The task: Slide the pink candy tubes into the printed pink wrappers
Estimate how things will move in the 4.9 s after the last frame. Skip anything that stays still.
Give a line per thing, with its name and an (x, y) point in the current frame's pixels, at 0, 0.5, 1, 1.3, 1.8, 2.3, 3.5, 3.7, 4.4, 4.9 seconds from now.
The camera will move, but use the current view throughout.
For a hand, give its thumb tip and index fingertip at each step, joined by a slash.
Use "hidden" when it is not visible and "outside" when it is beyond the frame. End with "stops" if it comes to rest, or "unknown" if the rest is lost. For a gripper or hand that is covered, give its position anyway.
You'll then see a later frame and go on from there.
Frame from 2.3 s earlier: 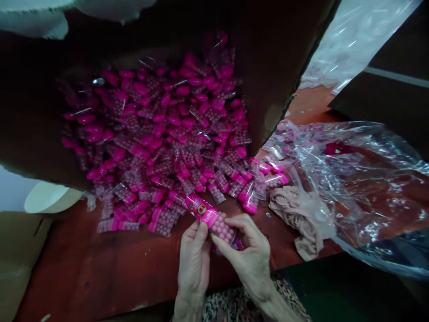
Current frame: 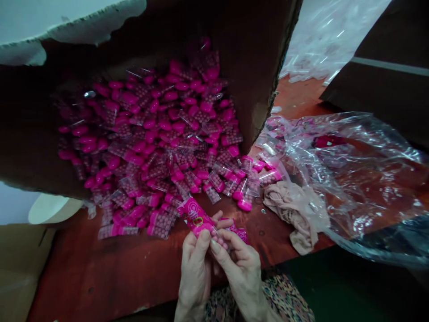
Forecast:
clear candy tube with pink cap: (213, 235) (205, 236) (206, 236) (204, 236) (212, 238) (209, 239) (206, 228) (207, 229) (208, 237) (202, 238)
printed pink wrapper: (196, 216) (186, 220) (191, 217) (182, 218) (194, 216) (193, 218) (190, 211) (190, 212) (189, 219) (182, 223)
left hand: (207, 226)/(215, 217) (197, 233)/(204, 221) (194, 232)/(205, 231) (188, 229)/(197, 220) (199, 228)/(207, 227) (199, 230)/(206, 228) (194, 225)/(195, 222) (197, 225)/(197, 221) (201, 226)/(207, 222) (194, 232)/(202, 227)
right hand: (211, 242)/(209, 238) (207, 240)/(204, 235) (206, 239)/(205, 235) (203, 241)/(207, 220) (210, 242)/(210, 217) (206, 246)/(205, 224) (207, 236)/(205, 231) (209, 237)/(206, 229) (208, 246)/(204, 232) (206, 247)/(201, 235)

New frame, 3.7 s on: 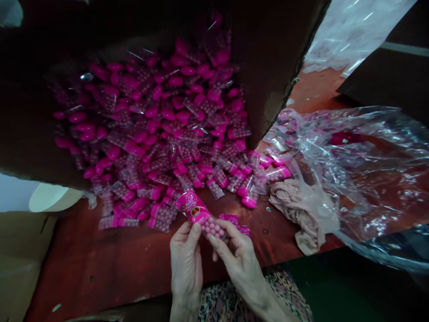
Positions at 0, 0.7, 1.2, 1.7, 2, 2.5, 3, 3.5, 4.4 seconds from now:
clear candy tube with pink cap: (210, 226) (211, 235) (206, 235) (210, 235) (207, 236) (207, 239) (206, 231) (209, 230) (210, 234)
printed pink wrapper: (193, 207) (192, 214) (185, 219) (190, 218) (184, 216) (190, 214) (193, 210) (195, 208) (196, 213)
left hand: (200, 222)/(201, 217) (205, 223)/(211, 218) (198, 229)/(206, 223) (201, 228)/(210, 219) (194, 229)/(207, 223) (197, 229)/(205, 233) (194, 230)/(195, 228) (195, 229)/(195, 226) (203, 227)/(206, 226)
right hand: (212, 235)/(209, 226) (211, 244)/(207, 228) (209, 244)/(204, 232) (212, 243)/(207, 232) (211, 246)/(208, 224) (206, 250)/(206, 221) (210, 237)/(207, 216) (212, 237)/(209, 215) (207, 241)/(203, 236)

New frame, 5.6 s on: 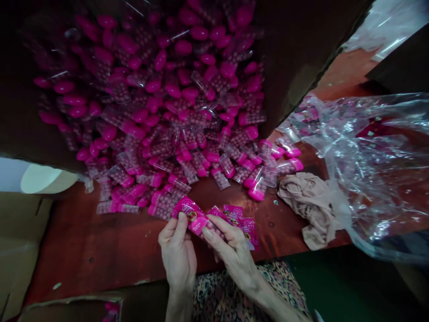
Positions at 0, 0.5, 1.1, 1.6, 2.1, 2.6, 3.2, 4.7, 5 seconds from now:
clear candy tube with pink cap: (206, 229) (209, 228) (207, 226) (213, 225) (205, 230) (204, 223) (205, 224) (191, 228) (190, 224)
printed pink wrapper: (191, 215) (192, 214) (190, 215) (193, 207) (187, 209) (187, 204) (186, 205) (170, 208) (173, 205)
left hand: (187, 212)/(187, 216) (189, 208)/(189, 209) (187, 203)/(189, 208) (203, 212)/(206, 211) (195, 215)/(205, 212) (193, 214)/(203, 211) (189, 215)/(203, 209) (186, 211)/(197, 212) (193, 212)/(202, 219)
right hand: (205, 228)/(198, 227) (207, 228)/(203, 231) (206, 226)/(201, 230) (203, 235)/(203, 220) (200, 241)/(199, 234) (204, 231)/(201, 238) (203, 228)/(201, 240) (194, 239)/(190, 221) (191, 234)/(188, 214)

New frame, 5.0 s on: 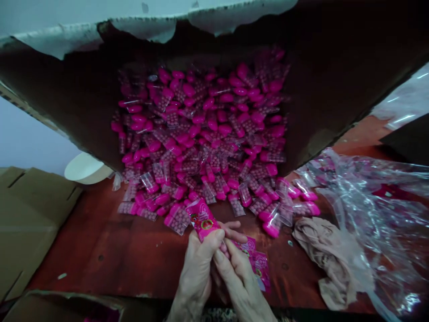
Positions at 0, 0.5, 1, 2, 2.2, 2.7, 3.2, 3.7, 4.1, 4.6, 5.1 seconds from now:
clear candy tube with pink cap: (216, 241) (218, 240) (222, 233) (206, 235) (210, 235) (207, 242) (202, 241) (213, 249) (215, 243) (225, 233) (238, 237)
printed pink wrapper: (202, 219) (204, 208) (215, 210) (192, 210) (194, 211) (191, 213) (194, 211) (206, 217) (207, 213) (231, 207) (250, 221)
left hand: (221, 229)/(229, 238) (205, 215)/(212, 217) (217, 224)/(220, 220) (195, 217)/(204, 215) (199, 222)/(208, 216) (196, 226)/(210, 228) (193, 227)/(204, 219) (209, 235)/(213, 215) (209, 229)/(213, 221) (216, 234)/(219, 219) (235, 244)/(240, 227)
right hand: (217, 249)/(210, 232) (229, 230)/(210, 248) (224, 240)/(212, 239) (204, 247)/(202, 240) (210, 248)/(204, 242) (207, 257)/(208, 237) (206, 256)/(210, 227) (215, 265)/(221, 234) (216, 253)/(222, 233) (223, 240)/(216, 225) (251, 217)/(248, 213)

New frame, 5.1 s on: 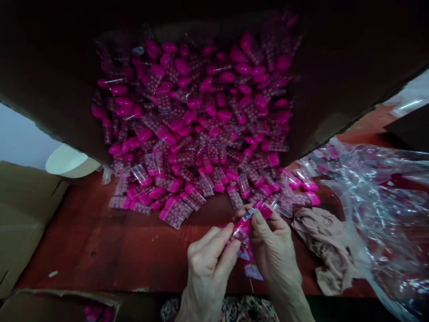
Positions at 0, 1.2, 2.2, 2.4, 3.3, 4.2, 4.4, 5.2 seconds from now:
clear candy tube with pink cap: (239, 234) (215, 226) (222, 231) (221, 233) (218, 245) hidden hidden hidden
printed pink wrapper: (253, 216) (214, 201) (211, 210) (210, 213) (209, 226) hidden hidden hidden
crumpled beige cloth: (324, 243) (324, 243) (324, 243) (324, 243) (324, 243) (320, 229) (325, 236) (332, 235)
left hand: (235, 241)/(241, 223) (201, 216)/(203, 210) (218, 227)/(224, 226) (219, 229)/(224, 226) (219, 240)/(222, 240) unknown
right hand: (254, 212)/(250, 207) (212, 231)/(208, 229) (212, 245)/(218, 236) (210, 245)/(220, 238) (209, 254)/(223, 250) (309, 234)/(320, 221) (331, 248)/(329, 232) (322, 243)/(329, 237)

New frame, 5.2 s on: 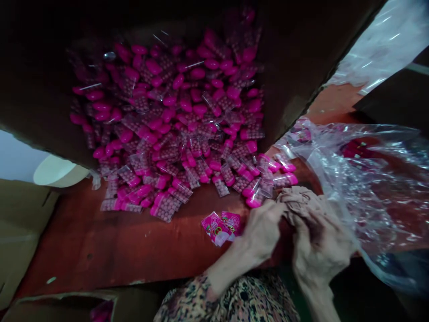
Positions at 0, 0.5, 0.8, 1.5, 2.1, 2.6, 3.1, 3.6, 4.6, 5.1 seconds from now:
printed pink wrapper: (215, 228) (211, 224) (211, 222) (211, 224) (178, 222) (156, 220) (168, 196) (172, 205) (183, 207) (186, 206)
clear candy tube with pink cap: hidden hidden hidden hidden hidden hidden (206, 194) (211, 199) (205, 217) (209, 214)
right hand: (294, 215)/(301, 209) (219, 223)/(216, 223) (223, 222)/(219, 219) (217, 225)/(212, 232) (191, 204)/(188, 199) (194, 204)/(188, 196) (210, 199)/(205, 191) (211, 205)/(213, 200) (207, 220)/(206, 215) (210, 218)/(210, 212)

